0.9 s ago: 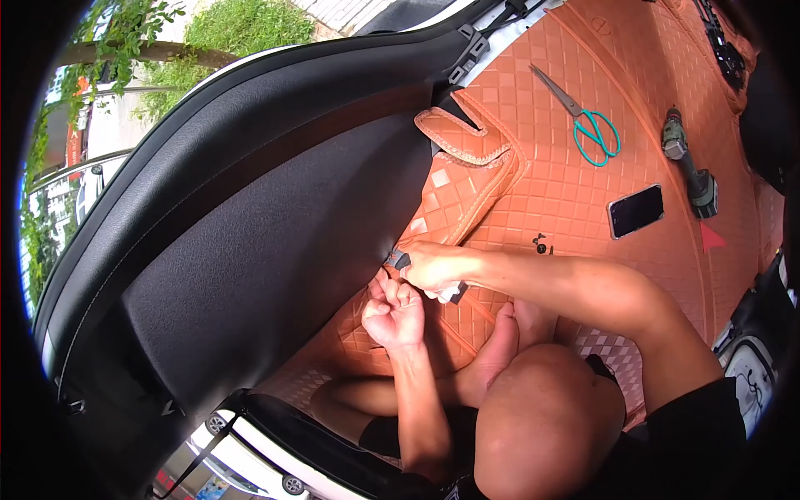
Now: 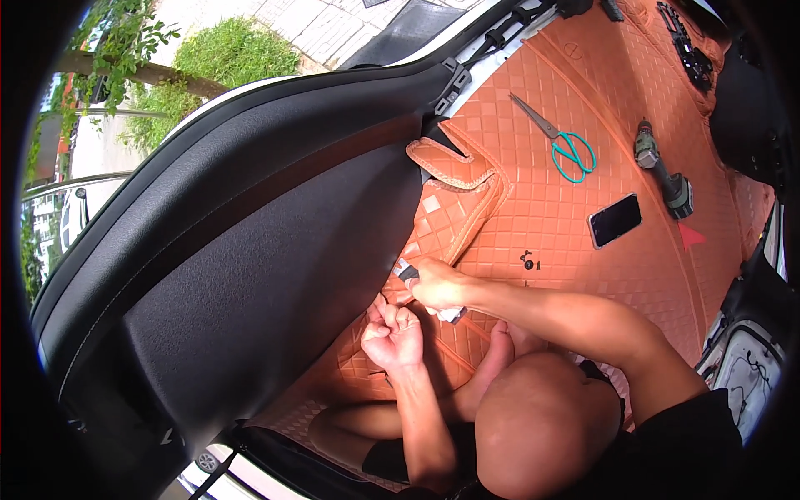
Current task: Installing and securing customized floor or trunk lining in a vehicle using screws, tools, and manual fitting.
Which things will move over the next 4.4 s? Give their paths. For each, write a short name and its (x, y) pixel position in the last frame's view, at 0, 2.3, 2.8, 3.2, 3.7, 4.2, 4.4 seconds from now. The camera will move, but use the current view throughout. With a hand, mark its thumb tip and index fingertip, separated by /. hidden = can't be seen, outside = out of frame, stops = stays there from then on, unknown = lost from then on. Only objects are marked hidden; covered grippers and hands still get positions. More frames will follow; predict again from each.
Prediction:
metal trim pry tool: (411, 276) (401, 277) (414, 276) (406, 273) (425, 254) (421, 250) (419, 250)
right hand: (415, 288)/(422, 301) (394, 284)/(404, 301) (415, 285)/(432, 299) (405, 286)/(412, 302) (428, 268)/(441, 281) (413, 258)/(431, 275) (412, 254)/(430, 272)

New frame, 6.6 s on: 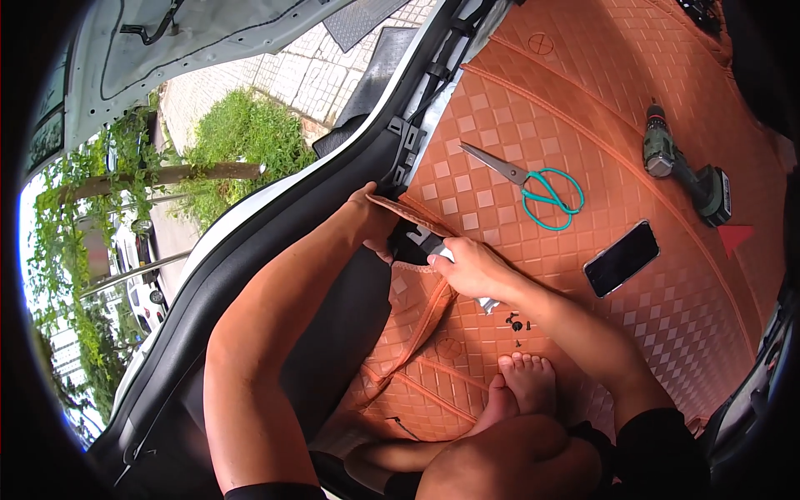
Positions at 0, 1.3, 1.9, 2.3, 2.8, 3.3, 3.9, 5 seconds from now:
metal trim pry tool: (441, 254) (534, 264) (534, 264) (534, 264) (534, 264) (534, 264) (534, 264) (418, 408)
orange quilted floor mat: (525, 256) (495, 287) (496, 280) (495, 283) (498, 292) (498, 295) (488, 301) (423, 388)
left hand: (388, 263)/(395, 224) (397, 270)/(414, 246) (387, 266)/(389, 242) (387, 266)/(382, 243) (391, 268)/(405, 239) (395, 269)/(409, 238) (382, 243)/(388, 220) (372, 388)/(363, 391)
right hand: (433, 257)/(449, 260) (403, 314)/(404, 282) (402, 271)/(404, 267) (406, 266)/(405, 261) (411, 357)/(402, 339) (409, 358)/(401, 325) (412, 357)/(400, 319) (426, 420)/(444, 419)

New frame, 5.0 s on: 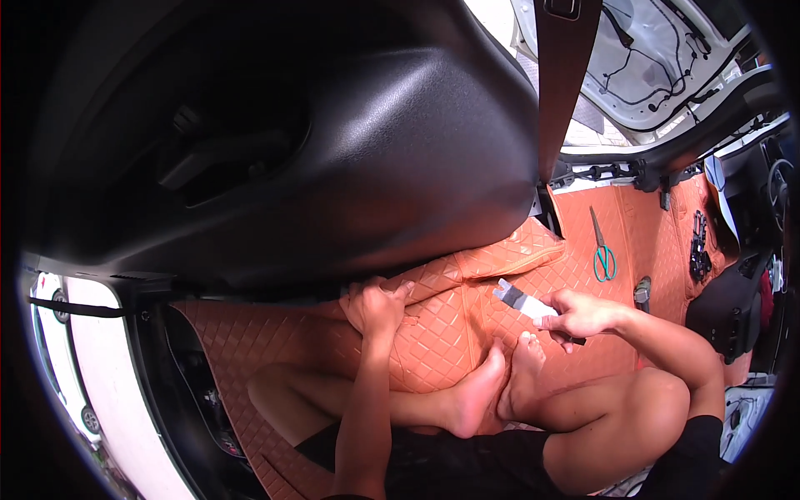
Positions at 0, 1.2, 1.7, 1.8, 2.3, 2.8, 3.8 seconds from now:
metal trim pry tool: (531, 307) (428, 287) (429, 295) stops
orange quilted floor mat: (481, 312) (503, 313) (504, 308) (505, 308) (507, 308) (503, 304) (507, 301)
left hand: (408, 287)/(385, 284) (400, 272)/(387, 286) (405, 284)/(399, 290) (410, 289)/(402, 283) (381, 268)/(389, 266) (376, 268)/(393, 271) (375, 261)/(394, 263)
right hand: (536, 319)/(544, 327) (421, 290)/(428, 306) (422, 296)/(426, 309) (422, 297)/(425, 309) (421, 300)/(427, 310) (423, 302)/(424, 310) (427, 304)/(424, 312)

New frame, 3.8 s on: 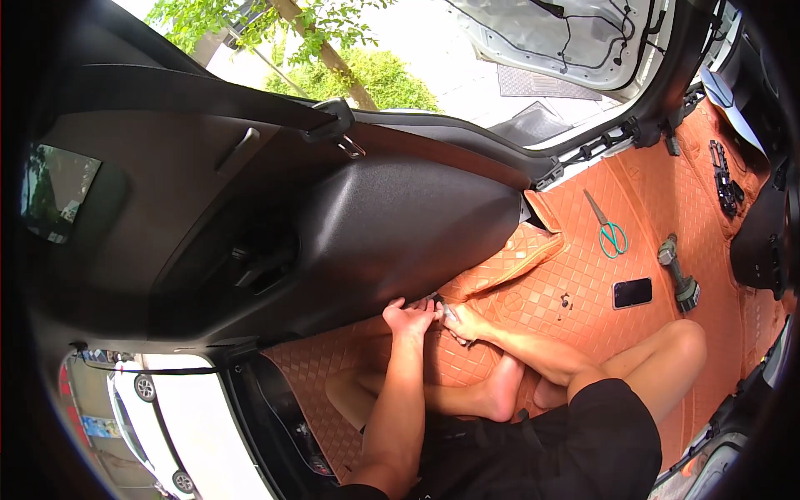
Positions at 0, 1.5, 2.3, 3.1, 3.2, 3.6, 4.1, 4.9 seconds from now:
metal trim pry tool: (448, 312) (468, 300) (461, 296) (443, 307) (443, 307) (447, 302) (451, 299) (402, 338)
orange quilted floor mat: (519, 301) (525, 297) (533, 295) (523, 306) (523, 305) (504, 310) (445, 345) (394, 366)
left hand: (399, 295)/(418, 292) (412, 310)/(417, 299) (413, 308)/(416, 298) (410, 306)/(417, 297) (408, 306)/(416, 294) (386, 319)/(381, 311) (384, 328)/(366, 324) (376, 349)/(378, 351)
right hand: (445, 319)/(445, 325) (464, 297)/(468, 312) (461, 296)/(465, 309) (440, 308)/(446, 327) (439, 307)/(445, 326) (442, 302)/(452, 323) (444, 299)/(457, 308) (397, 343)/(410, 352)

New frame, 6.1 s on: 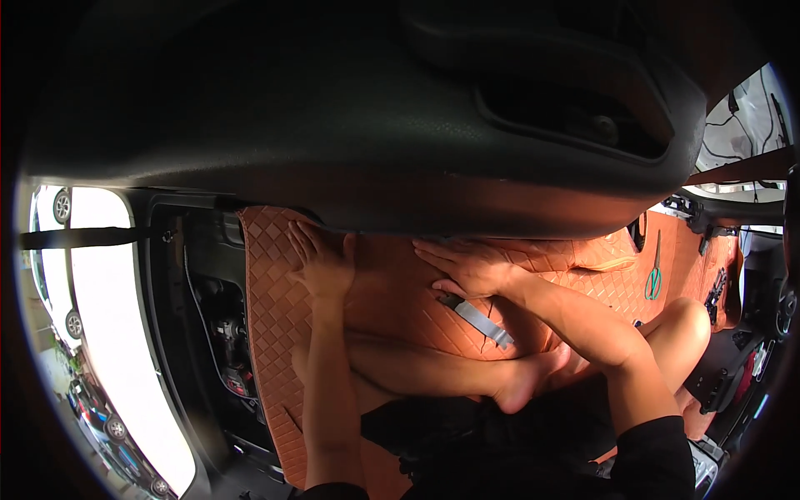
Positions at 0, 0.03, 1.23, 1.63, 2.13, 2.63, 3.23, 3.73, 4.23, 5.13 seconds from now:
teal-handled scissors: (655, 269) (655, 269) (655, 269) (655, 269) (655, 269) (655, 269) (657, 251) (648, 262) (658, 288) (580, 303)
orange quilted floor mat: (412, 306) (413, 307) (402, 307) (422, 295) (414, 296) (429, 316) (503, 287) (495, 298) (483, 295) (479, 297)
left hand: (351, 236)/(301, 222) (351, 235)/(300, 220) (314, 334)/(316, 326) (312, 273)/(305, 263) (323, 230)/(311, 217) (433, 241)/(430, 246) (418, 250)/(407, 239) (440, 266)/(429, 256) (440, 239)/(436, 230) (442, 239)/(444, 249)
right hand: (437, 287)/(425, 249) (437, 286)/(424, 249) (457, 318)/(448, 303) (492, 267)/(489, 256) (474, 262)/(468, 241) (470, 268)/(465, 250) (646, 279)/(649, 275) (648, 285)/(655, 277) (612, 363)/(615, 364) (597, 311)/(585, 335)

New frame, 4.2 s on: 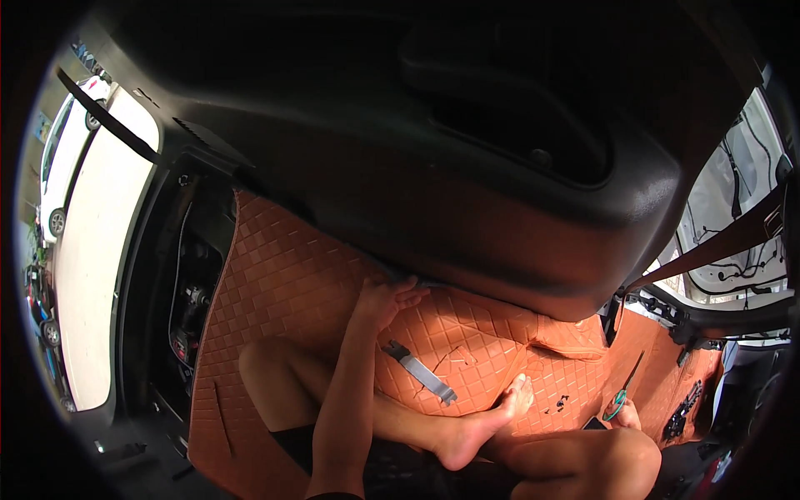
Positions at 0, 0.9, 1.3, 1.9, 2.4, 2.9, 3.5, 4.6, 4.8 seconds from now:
teal-handled scissors: (624, 390) (530, 378) (485, 351) (451, 333) (460, 329) (453, 328) (430, 335) (410, 342) (403, 339)
orange quilted floor mat: (438, 344) (432, 340) (421, 338) (413, 336) (416, 337) (417, 339) (401, 365) (394, 366) (391, 366)
left hand: (413, 279)/(413, 272) (413, 276)/(413, 286) (402, 302)/(407, 309) (405, 302)/(409, 310) (404, 306)/(409, 316) (400, 314)/(404, 325) (395, 329)/(399, 339) (362, 326)/(372, 348) (361, 329)/(367, 354)
right hand: (557, 454)/(561, 456) (544, 379)/(529, 407) (490, 342)/(495, 382) (455, 314)/(459, 360) (466, 318)/(479, 355) (460, 318)/(477, 352) (434, 327)/(448, 362) (409, 330)/(426, 371) (402, 326)/(420, 367)

